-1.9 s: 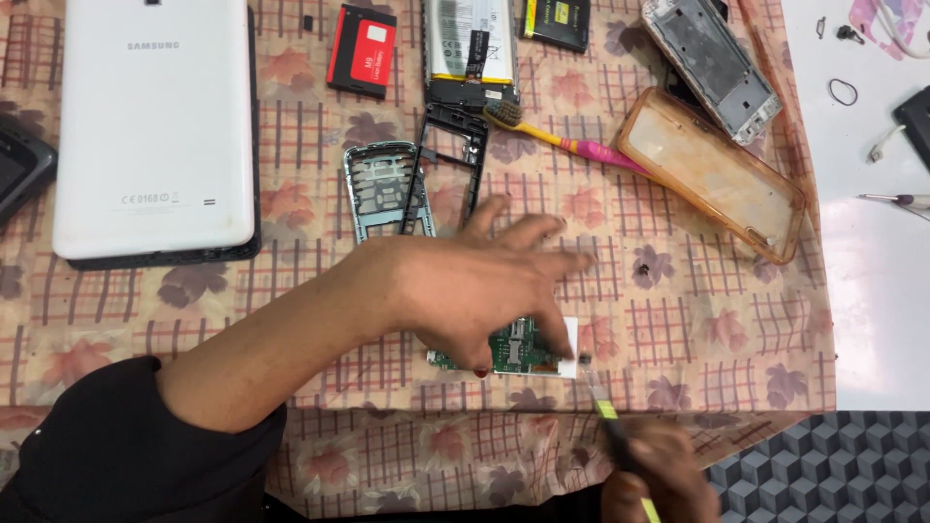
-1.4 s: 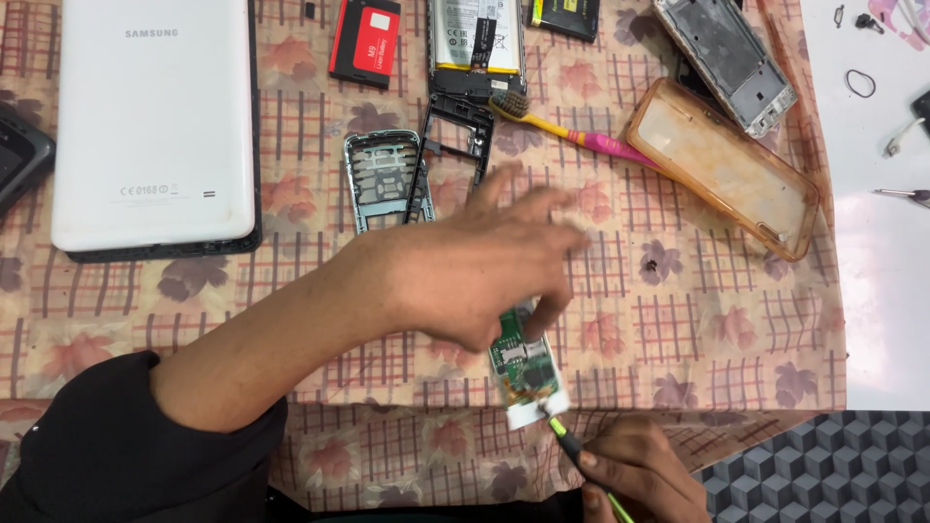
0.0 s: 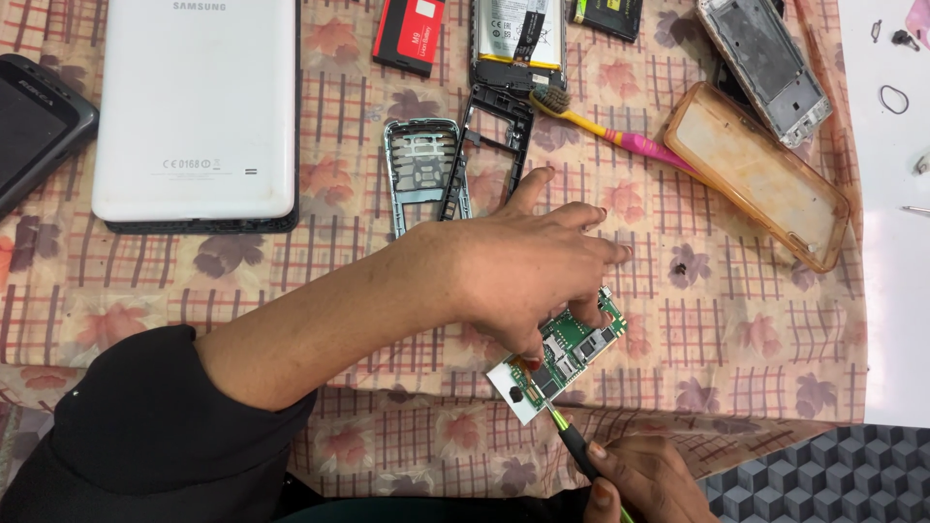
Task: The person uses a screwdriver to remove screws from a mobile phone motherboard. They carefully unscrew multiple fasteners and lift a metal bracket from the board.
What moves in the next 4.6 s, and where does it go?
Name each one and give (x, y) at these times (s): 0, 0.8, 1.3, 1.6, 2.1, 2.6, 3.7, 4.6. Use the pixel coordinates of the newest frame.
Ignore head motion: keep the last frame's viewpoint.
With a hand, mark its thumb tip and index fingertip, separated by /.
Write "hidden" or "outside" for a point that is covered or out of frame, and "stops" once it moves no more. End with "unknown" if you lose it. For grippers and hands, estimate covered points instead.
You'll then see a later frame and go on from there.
green phone motherboard with white backing: (559, 353) (558, 355) (556, 354) (556, 353) (556, 353) (558, 355) (588, 337) (613, 294)
black and green screwdriver: (581, 452) (607, 448) (600, 448) (603, 448) (578, 455) (574, 455) (634, 447) (623, 427)
left hand: (520, 369)/(588, 336) (517, 365)/(601, 341) (514, 365)/(585, 342) (513, 361)/(585, 341) (514, 362)/(588, 344) (516, 361)/(586, 341) (589, 349)/(592, 283) (599, 329)/(642, 280)
right hand: (605, 468)/(604, 452) (679, 478)/(640, 447) (629, 480)/(614, 452) (656, 469)/(640, 446) (629, 465)/(602, 456) (606, 473)/(591, 453) (654, 481)/(652, 453) (610, 430)/(625, 416)

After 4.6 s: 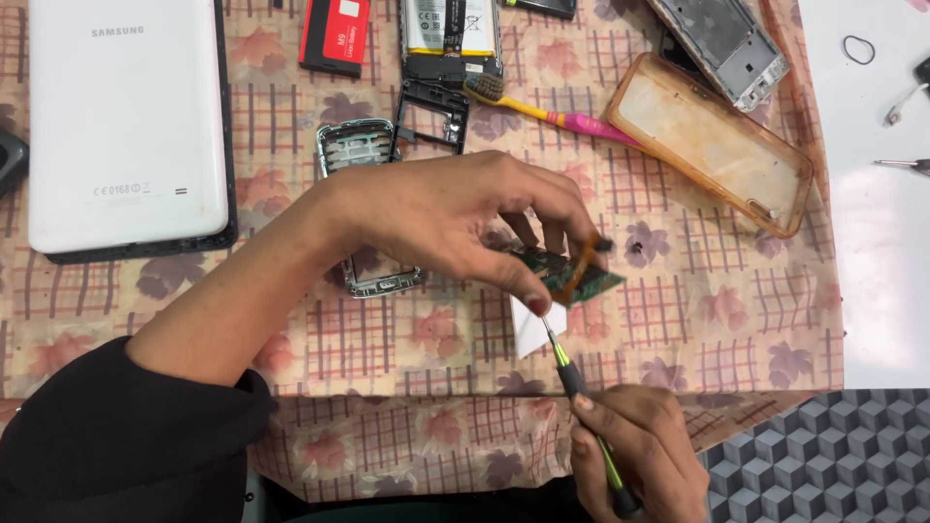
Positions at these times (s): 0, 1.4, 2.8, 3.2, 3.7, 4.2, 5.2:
green phone motherboard with white backing: (555, 276) (552, 247) (551, 256) stops
black and green screwdriver: (586, 411) (580, 369) (595, 378) (595, 378) (594, 378) (596, 379) (588, 375)
left hand: (540, 313)/(588, 260) (538, 270)/(595, 223) (531, 279)/(594, 232) (530, 280)/(596, 236) stops
right hand: (574, 415)/(585, 400) (581, 381)/(591, 338) (609, 396)/(605, 345) (609, 396)/(607, 348) (608, 398)/(606, 350) (608, 398)/(605, 351) (597, 392)/(600, 347)

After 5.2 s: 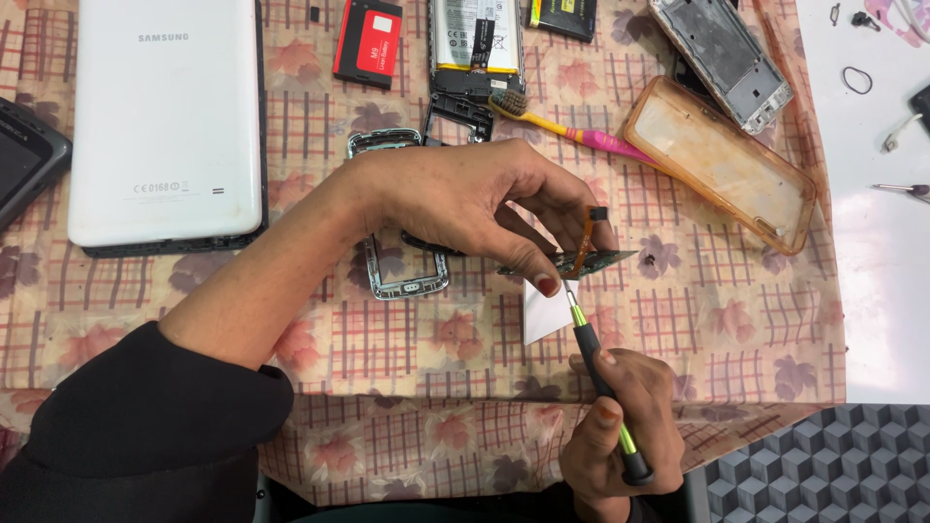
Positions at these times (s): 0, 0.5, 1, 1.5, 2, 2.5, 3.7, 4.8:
green phone motherboard with white backing: (567, 266) (566, 272) (566, 278) (548, 336) (533, 322) (534, 337) (542, 326) (539, 327)
black and green screwdriver: (602, 378) (594, 388) (607, 399) (648, 485) (642, 438) (589, 411) (539, 435) (560, 485)
left hand: (552, 286)/(610, 248) (547, 294)/(612, 258) (544, 305)/(607, 264) (519, 374)/(574, 330) (559, 365)/(556, 286) (569, 338)/(600, 287) (521, 347)/(572, 290) (523, 348)/(566, 270)
right hand: (612, 393)/(612, 351) (604, 400)/(600, 357) (645, 430)/(617, 372) (683, 498)/(679, 466) (676, 479)/(657, 432) (593, 423)/(606, 410) (509, 392)/(530, 363) (534, 468)/(544, 446)

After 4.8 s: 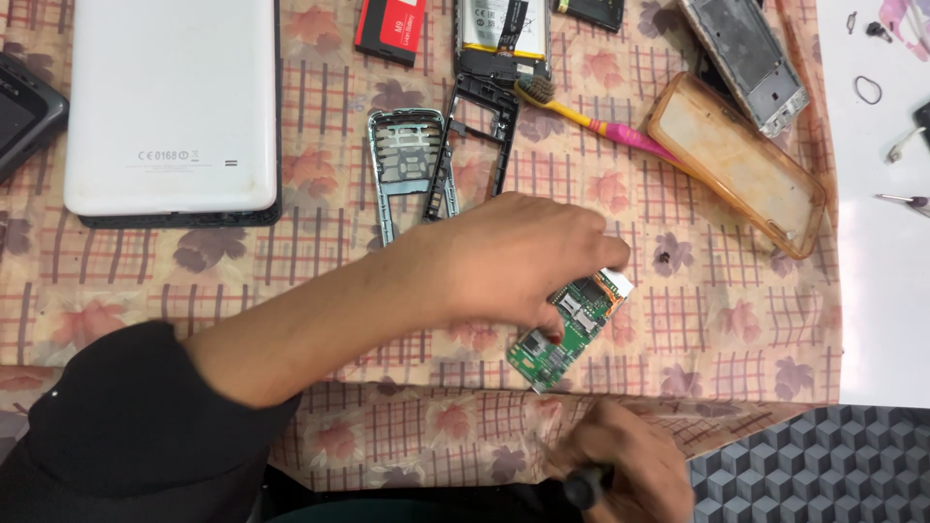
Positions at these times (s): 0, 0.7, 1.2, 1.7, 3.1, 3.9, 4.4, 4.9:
green phone motherboard with white backing: (573, 325) (574, 320) (574, 320) (574, 320) (570, 318) (543, 337) stops
black and green screwdriver: (589, 482) (700, 482) (690, 491) (704, 488) (650, 363) (579, 313) (574, 317) (575, 321)
left hand: (554, 345)/(601, 269) (606, 471)/(612, 445) (616, 452)/(612, 438) (616, 470)/(614, 454) (555, 415)/(544, 330) (541, 392)/(528, 329) (537, 394)/(517, 359) (539, 395)/(517, 358)
right hand: (560, 464)/(575, 445) (610, 438)/(627, 421) (603, 445)/(628, 432) (633, 477)/(708, 452) (633, 369)/(609, 350) (580, 341)/(557, 316) (566, 343)/(556, 317) (565, 344)/(553, 318)

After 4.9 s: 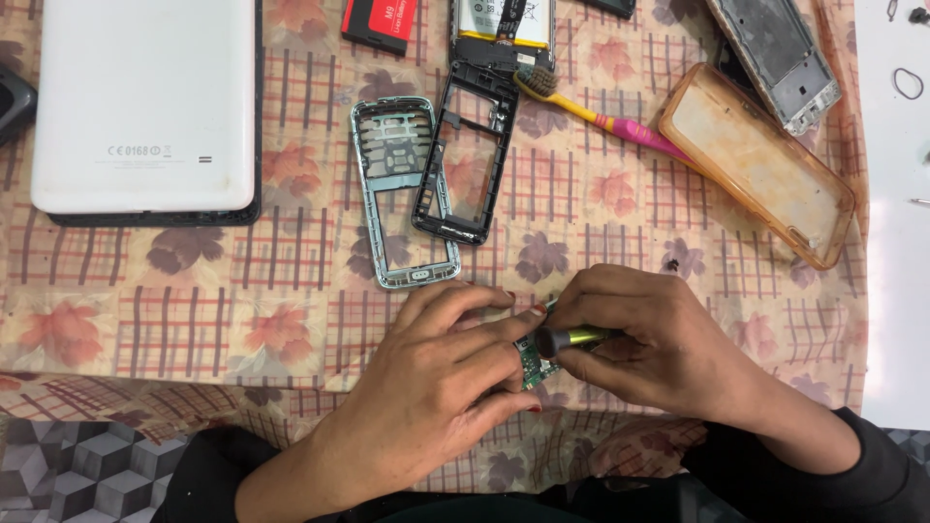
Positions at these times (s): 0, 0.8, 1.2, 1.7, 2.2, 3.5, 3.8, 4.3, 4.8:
green phone motherboard with white backing: (536, 354) (537, 349) (538, 349) (534, 354) (534, 355) (535, 356) (532, 356) (557, 338) (557, 334)
black and green screwdriver: (575, 337) (582, 341) (584, 346) (574, 343) (574, 343) (576, 348) (570, 354) (576, 426) (584, 424)
right hand: (564, 360)/(553, 333) (568, 371)/(565, 342) (582, 367)/(569, 344) (572, 356)/(556, 329) (571, 360)/(559, 332) (569, 361)/(558, 334) (567, 368)/(555, 339) (572, 414)/(559, 380) (570, 423)/(567, 387)

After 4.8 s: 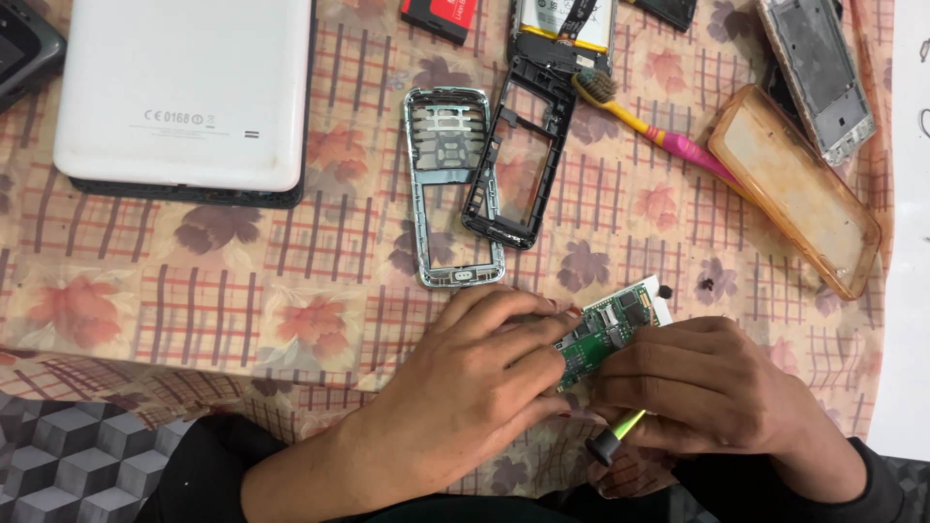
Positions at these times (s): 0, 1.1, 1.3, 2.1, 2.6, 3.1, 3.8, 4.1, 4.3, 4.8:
green phone motherboard with white backing: (594, 336) (598, 332) (608, 328) (614, 329) (612, 329) (606, 325) stops
black and green screwdriver: (622, 427) (604, 423) (597, 455) (608, 448) (613, 445) (578, 439) (567, 450) (540, 445) (533, 448) (543, 447)
left hand: (560, 418)/(553, 374) (549, 387)/(563, 352) (554, 393)/(566, 358) (607, 444)/(608, 434) (555, 409)/(557, 383) (559, 402)/(540, 390) (553, 400)/(538, 389) (554, 397)/(541, 387) (555, 396)/(542, 387) (554, 398)/(551, 385)
right hand: (607, 426)/(605, 390) (618, 404)/(598, 367) (613, 420)/(596, 389) (612, 465)/(612, 425) (621, 479)/(629, 470) (586, 458)/(583, 434) (586, 465)/(580, 441) (525, 465)/(553, 441) (547, 465)/(547, 441) (540, 479)/(550, 452)

